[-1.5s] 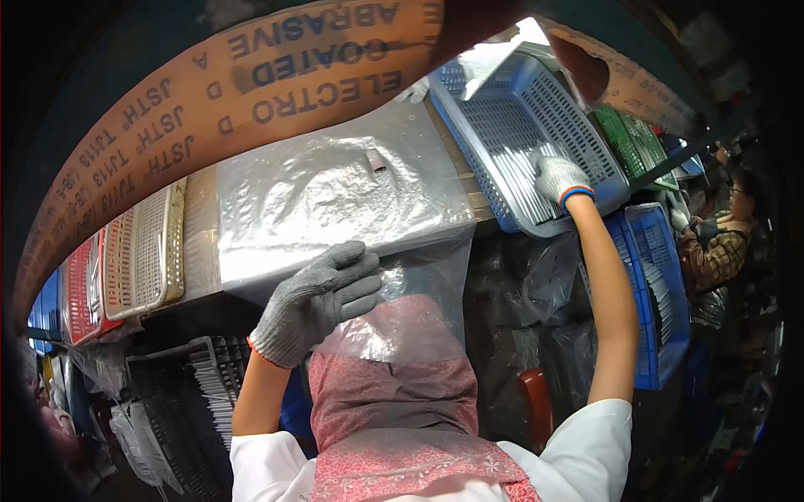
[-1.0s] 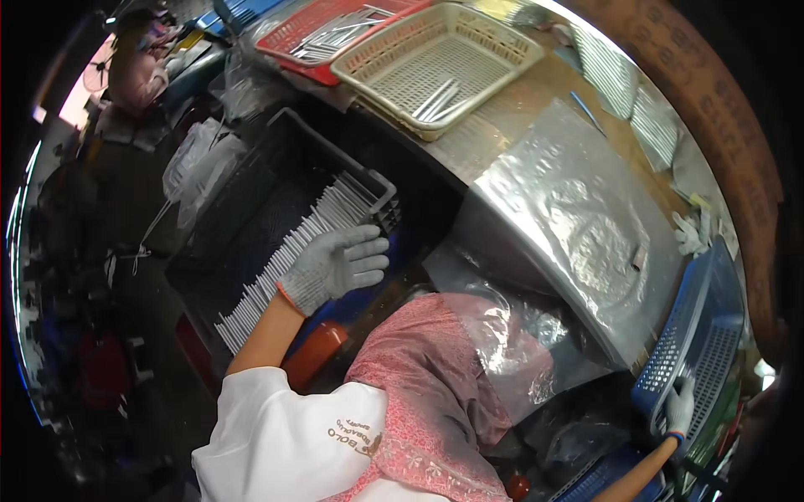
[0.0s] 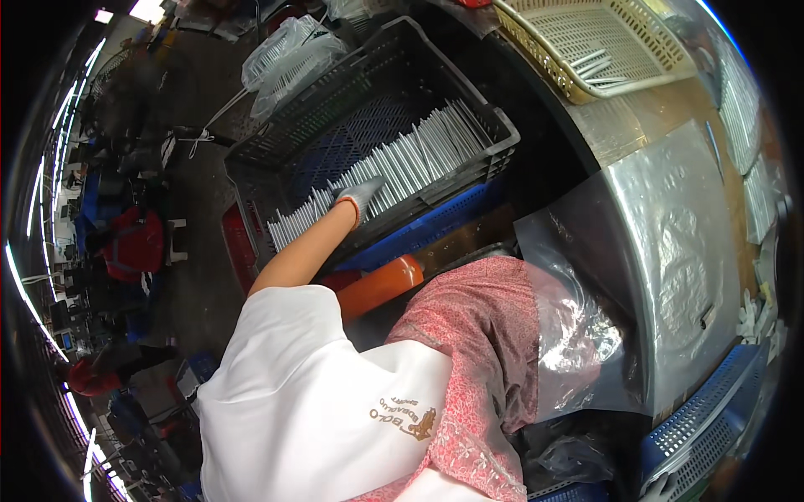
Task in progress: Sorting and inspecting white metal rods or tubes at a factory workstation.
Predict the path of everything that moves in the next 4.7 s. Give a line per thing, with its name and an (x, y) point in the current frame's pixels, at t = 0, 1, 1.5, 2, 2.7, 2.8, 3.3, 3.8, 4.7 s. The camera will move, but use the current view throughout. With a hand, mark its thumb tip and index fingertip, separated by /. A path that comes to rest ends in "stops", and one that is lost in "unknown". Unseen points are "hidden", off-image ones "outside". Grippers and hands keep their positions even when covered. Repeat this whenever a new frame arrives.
bundle of silver metal tubes: hidden (427, 136) (399, 152) (360, 141) (727, 248) (716, 265) (698, 281) (680, 295) (674, 277)
left hand: (383, 176)/(370, 185) (470, 121)/(428, 135) (415, 152)/(414, 159) (375, 131)/(378, 136) (707, 280)/(717, 249) (709, 273)/(712, 266) (665, 275)/(681, 255) (681, 280)/(684, 269) (682, 266)/(685, 266)
right hand: (668, 473)/(672, 475) (666, 475)/(671, 478) (665, 478)/(670, 480) (675, 487)/(682, 488) (713, 256)/(724, 245) (704, 269)/(724, 261) (660, 296)/(686, 288) (699, 301)/(708, 286) (672, 297)/(689, 284)

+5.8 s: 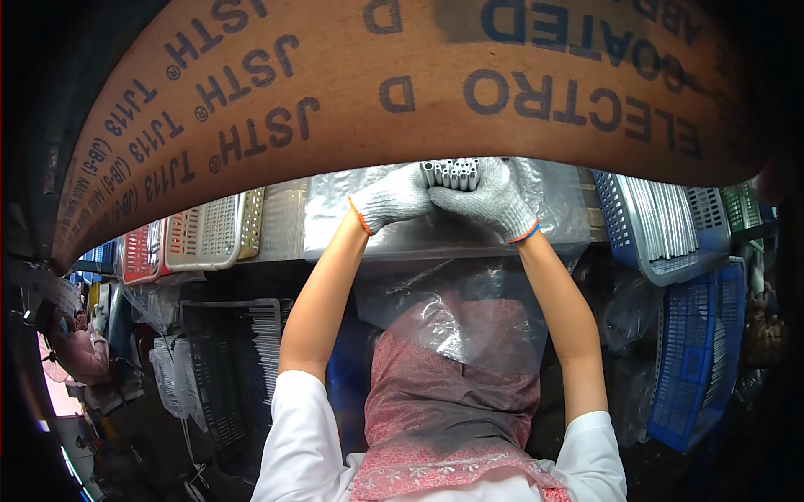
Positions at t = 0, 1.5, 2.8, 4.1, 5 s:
bundle of silver metal tubes: (452, 178) (449, 196) (479, 170) (459, 163) (474, 232)
left hand: (435, 196)/(455, 181) (438, 161)/(437, 147) (467, 191)/(469, 174) (452, 174)/(456, 166) (472, 250)/(487, 247)
right hand: (435, 193)/(446, 157) (450, 157)/(474, 122) (451, 176)/(466, 137) (448, 198)/(446, 152) (449, 275)/(449, 218)

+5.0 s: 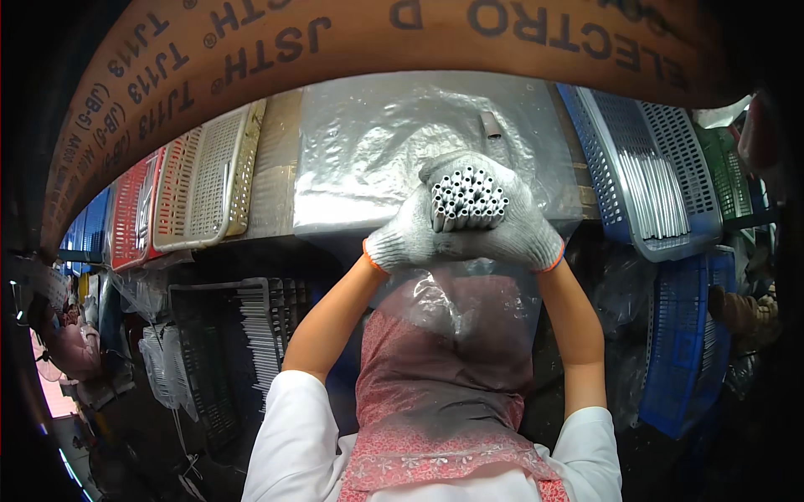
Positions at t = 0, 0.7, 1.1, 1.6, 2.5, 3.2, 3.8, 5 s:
bundle of silver metal tubes: (467, 201) (471, 345) (468, 355) (475, 364) (471, 370) (475, 378) (477, 383) (472, 386)
left hand: (465, 221)/(480, 218) (449, 389)/(460, 318) (454, 392)/(468, 322) (453, 396)/(470, 329) (446, 406)/(473, 354) (458, 405)/(480, 332) (455, 402)/(478, 340) (448, 418)/(475, 360)
right hand: (442, 241)/(442, 184) (456, 330)/(444, 293) (461, 347)/(443, 303) unknown

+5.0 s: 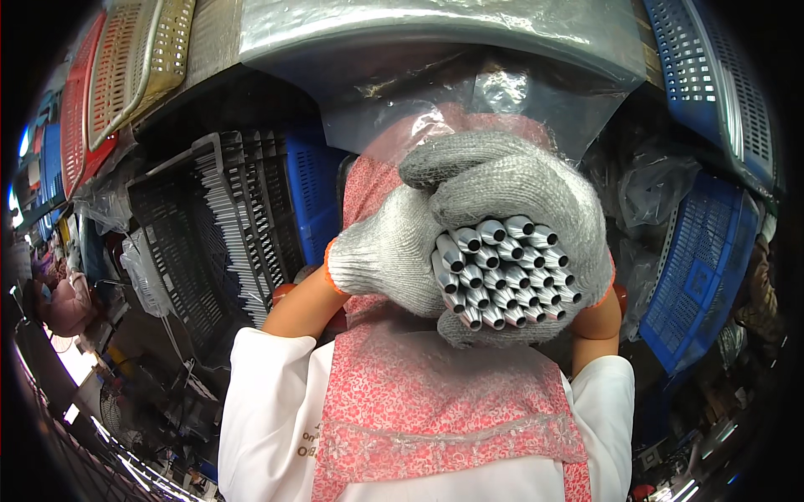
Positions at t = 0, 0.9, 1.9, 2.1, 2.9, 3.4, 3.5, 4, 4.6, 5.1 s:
bundle of silver metal tubes: (505, 272) (444, 205) (435, 225) (432, 224) (437, 230) stops
left hand: (465, 317)/(510, 229) (474, 248)/(491, 192) unknown
right hand: (547, 215)/(511, 154) (436, 204)/(434, 104) (495, 177)/(489, 146) (502, 165)/(493, 136) (502, 143)/(482, 121) (478, 195)/(475, 137) (475, 204)/(469, 133) (473, 198)/(462, 148) (481, 192)/(482, 145) (467, 214)/(473, 154)

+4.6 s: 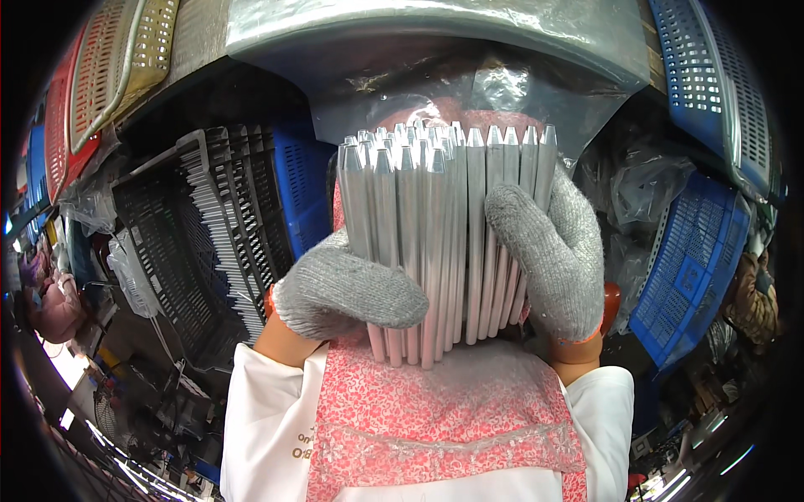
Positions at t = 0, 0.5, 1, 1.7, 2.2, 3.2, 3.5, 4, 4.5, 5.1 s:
right hand: (487, 204)/(485, 150) (474, 228)/(475, 159) (470, 230)/(490, 147) (484, 232)/(517, 130) (477, 234)/(517, 134) (488, 242)/(524, 147) (479, 260)/(531, 143) (474, 255)/(525, 157) (485, 241)/(531, 154) (453, 256)/(534, 140)

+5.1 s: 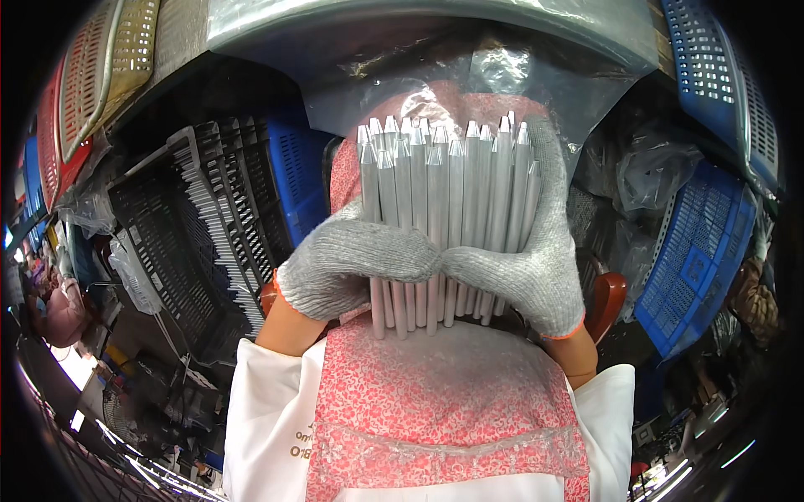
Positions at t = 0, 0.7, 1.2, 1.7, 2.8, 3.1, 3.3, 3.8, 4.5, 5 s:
bundle of silver metal tubes: (446, 221) (447, 213) (446, 211) (455, 208) (460, 209) (459, 207) (470, 204) (482, 207) (492, 205) (502, 203)
right hand: (449, 251)/(536, 126) (468, 234)/(518, 141) (461, 234)/(532, 124) (469, 229)/(531, 130) (476, 225)/(523, 136) (450, 228)/(530, 122) (473, 221)/(522, 133) (484, 233)/(507, 133) (477, 236)/(552, 120) (468, 241)/(525, 131)

